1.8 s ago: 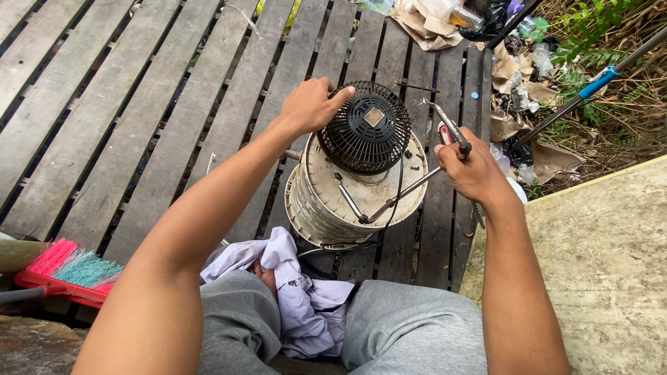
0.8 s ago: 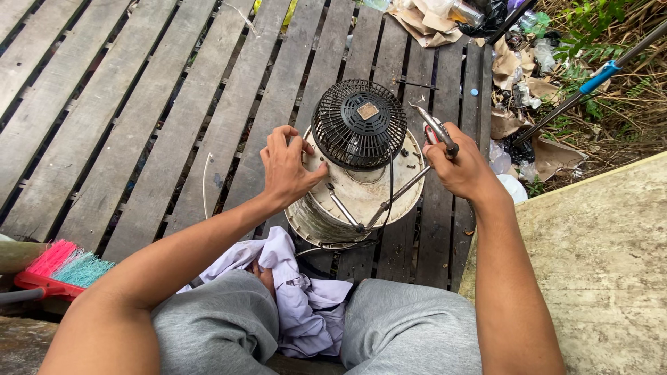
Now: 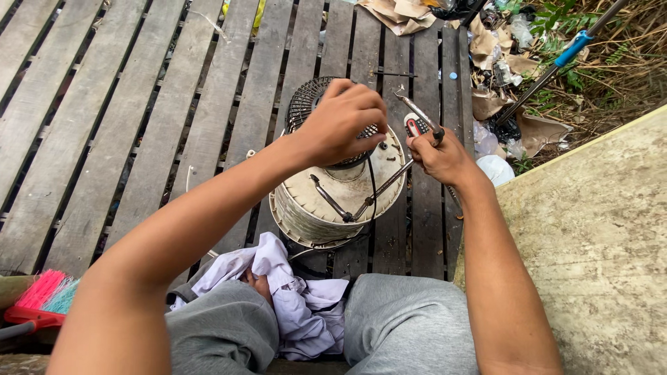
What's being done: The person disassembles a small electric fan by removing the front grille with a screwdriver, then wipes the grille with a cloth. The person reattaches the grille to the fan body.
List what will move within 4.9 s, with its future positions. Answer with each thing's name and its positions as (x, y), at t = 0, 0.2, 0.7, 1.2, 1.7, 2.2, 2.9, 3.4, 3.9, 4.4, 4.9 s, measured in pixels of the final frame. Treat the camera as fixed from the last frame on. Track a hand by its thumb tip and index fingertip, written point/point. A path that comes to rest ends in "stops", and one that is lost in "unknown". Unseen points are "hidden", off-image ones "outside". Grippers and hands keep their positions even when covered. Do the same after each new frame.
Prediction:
small black electric fan: (311, 106) (311, 106) (311, 106) (311, 106) (311, 106) (311, 106) (311, 106) (311, 106) (340, 129) (352, 135) (332, 85)
left hand: (380, 141)/(377, 135) (387, 158)/(383, 151) (391, 159)/(388, 147) (356, 86)/(360, 80) (323, 140)/(331, 133) (330, 165)/(332, 168) (377, 133)/(383, 118) (391, 163)/(397, 148) (343, 104)/(302, 91) (348, 122)/(313, 94) (310, 85)/(305, 44)
right hand: (408, 141)/(423, 159) (416, 143)/(424, 152) (417, 144)/(426, 161) (416, 147)/(420, 152) (425, 145)/(415, 147) (427, 142)/(418, 145) (431, 141)/(419, 144) (423, 148)/(417, 141) (425, 144)/(415, 148) (417, 148)/(410, 152) (416, 176)/(450, 167)

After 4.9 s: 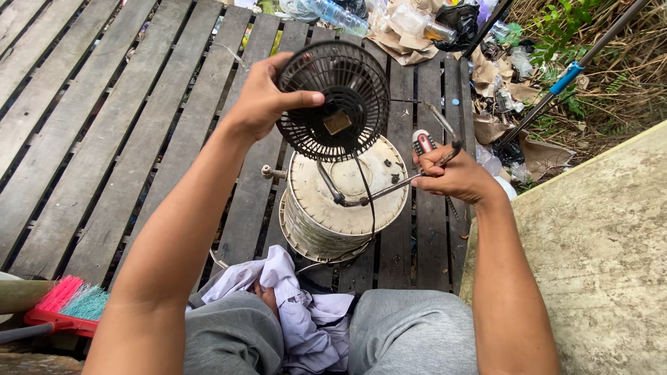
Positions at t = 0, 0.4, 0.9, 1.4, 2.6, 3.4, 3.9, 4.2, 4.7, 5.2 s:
small black electric fan: (333, 101) (331, 82) (371, 94) (364, 100) (388, 87) (397, 91) (377, 103) (370, 119) (332, 166) (313, 142)
bent metal fan stand: (396, 186) (390, 184) (415, 154) (451, 135) (453, 160) (415, 193) (402, 219) stops
screwdriver with stars-and-stripes handle: (424, 146) (419, 147) (439, 131) (484, 133) (452, 161) (409, 209) (443, 156) (457, 117) (417, 139) (403, 143)
left hand: (316, 102)/(312, 67) (309, 107)/(303, 31) (330, 131)/(334, 43) (337, 125)/(334, 56) (354, 105)/(347, 86) (362, 111)/(359, 99) (351, 117)/(347, 104) (345, 131)/(357, 93) (324, 143)/(345, 84) (310, 102)/(340, 114)
right hand: (417, 186)/(448, 177) (414, 184)/(437, 178) (412, 162)/(437, 165) (460, 127)/(459, 116) (433, 169)/(437, 162) (401, 217)/(398, 210) (431, 171)/(425, 159) (427, 129)/(427, 110) (365, 185)/(373, 157) (321, 189)/(372, 130)

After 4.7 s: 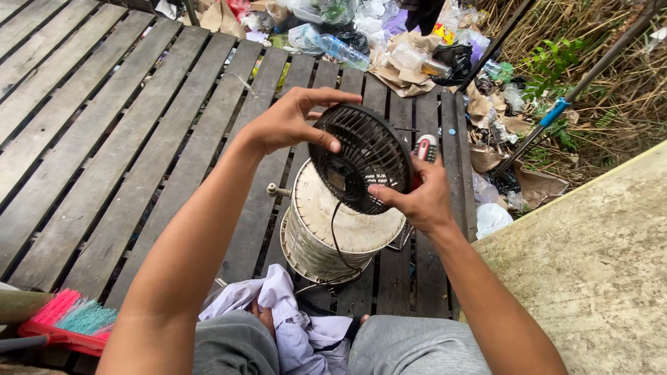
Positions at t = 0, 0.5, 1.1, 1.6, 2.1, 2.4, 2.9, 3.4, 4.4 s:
small black electric fan: (361, 158) (351, 142) (335, 173) (348, 173) stops
screwdriver with stars-and-stripes handle: (425, 152) (412, 154) (438, 171) (410, 181) (425, 172) (472, 151) (440, 173) (430, 172) (432, 180)
left hand: (338, 152)/(359, 99) (326, 113)/(352, 127) (302, 131)/(327, 145) (338, 123)/(355, 127) (364, 176)/(358, 138) (366, 169)/(345, 147) (371, 168)/(345, 143) (368, 169)/(344, 135) (369, 174)/(359, 131)
right hand: (374, 194)/(382, 168) (333, 195)/(383, 141) (407, 166)/(410, 150) (370, 189)/(375, 174) (403, 180)/(413, 140) (451, 158)/(484, 107) (429, 175)/(447, 170) (429, 184)/(435, 172) (428, 178)/(419, 170)

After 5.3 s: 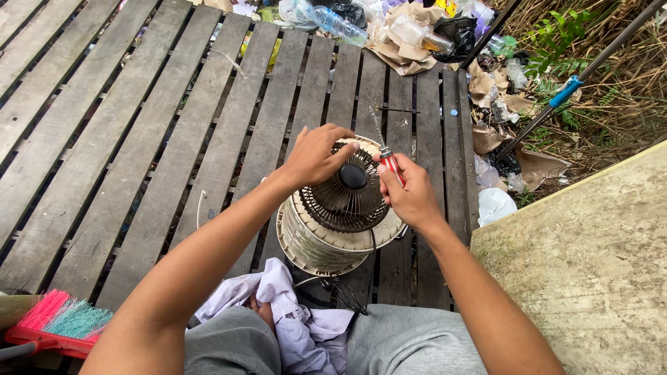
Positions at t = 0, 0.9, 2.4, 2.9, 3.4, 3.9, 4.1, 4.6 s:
small black electric fan: (347, 187) (345, 190) (345, 190) (345, 190) (345, 190) (348, 175) stops
screwdriver with stars-and-stripes handle: (390, 165) (396, 167) (410, 169) (406, 173) (414, 173) (405, 182) (420, 175) (428, 182)
left hand: (354, 144)/(350, 135) (310, 62)/(327, 59) (369, 120)/(375, 77) (365, 110)/(371, 119) (355, 150)/(315, 145) (349, 165)/(319, 138) (355, 167)/(326, 125) (359, 174)/(331, 127)
right hand: (380, 168)/(373, 161) (392, 165)/(379, 174) (393, 172)/(396, 161) (390, 173)/(395, 159) (389, 179)/(401, 179) (376, 197)/(398, 195) (413, 178)/(418, 185) (419, 186)/(420, 171)

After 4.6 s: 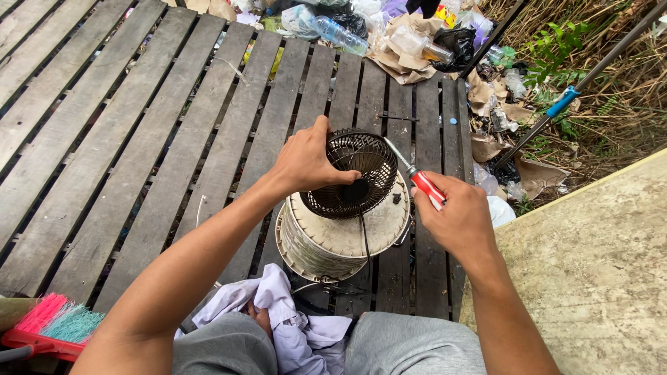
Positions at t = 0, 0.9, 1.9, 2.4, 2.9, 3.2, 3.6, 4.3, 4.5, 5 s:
screwdriver with stars-and-stripes handle: (424, 185) (413, 192) (415, 190) (404, 191) (412, 193) (401, 198) (393, 194) (389, 196) (390, 196) (397, 193)
left hand: (357, 177)/(329, 131) (344, 186)/(351, 130) (349, 188)/(352, 131) (350, 187)/(349, 131) (345, 192)/(351, 132) (348, 190)/(349, 132) (351, 190)/(348, 131) (356, 187)/(349, 132) (356, 186)/(348, 131) (352, 182)/(344, 128)
right hand: (416, 189)/(416, 174) (406, 196)/(404, 186) (409, 193)/(407, 180) (401, 195)/(404, 183) (406, 195)/(405, 182) (393, 199)/(397, 187) (387, 202)/(398, 185) (382, 203)/(397, 186) (382, 200)/(391, 187) (390, 197)/(396, 189)

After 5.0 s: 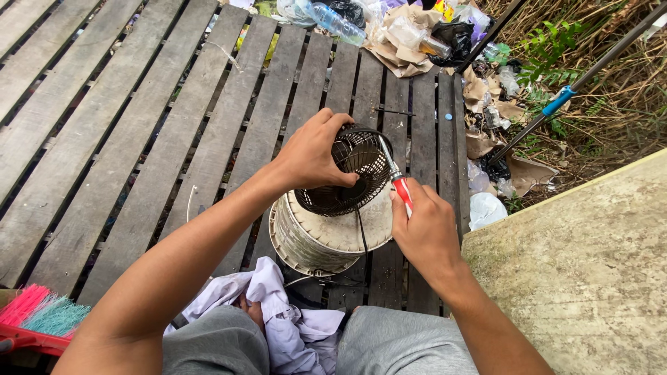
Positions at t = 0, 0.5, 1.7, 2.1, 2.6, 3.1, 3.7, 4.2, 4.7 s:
screwdriver with stars-and-stripes handle: (401, 190) (409, 190) (450, 168) (439, 157) (458, 157) (445, 175) (422, 179) (434, 173) (412, 177)
left hand: (355, 177)/(349, 121) (345, 183)/(352, 124) (336, 194)/(363, 134) (331, 199)/(373, 141) (334, 188)/(367, 139) (366, 171)/(362, 122) (333, 195)/(355, 123) (356, 170)/(355, 120) (353, 176)/(344, 110)
right hand: (394, 194)/(400, 186) (400, 195)/(403, 185) (441, 177)/(451, 166) (434, 155)/(445, 162) (448, 161)/(445, 171) (444, 188)/(462, 168) (422, 190)/(437, 177) (433, 185)/(457, 175) (413, 189)/(434, 178)

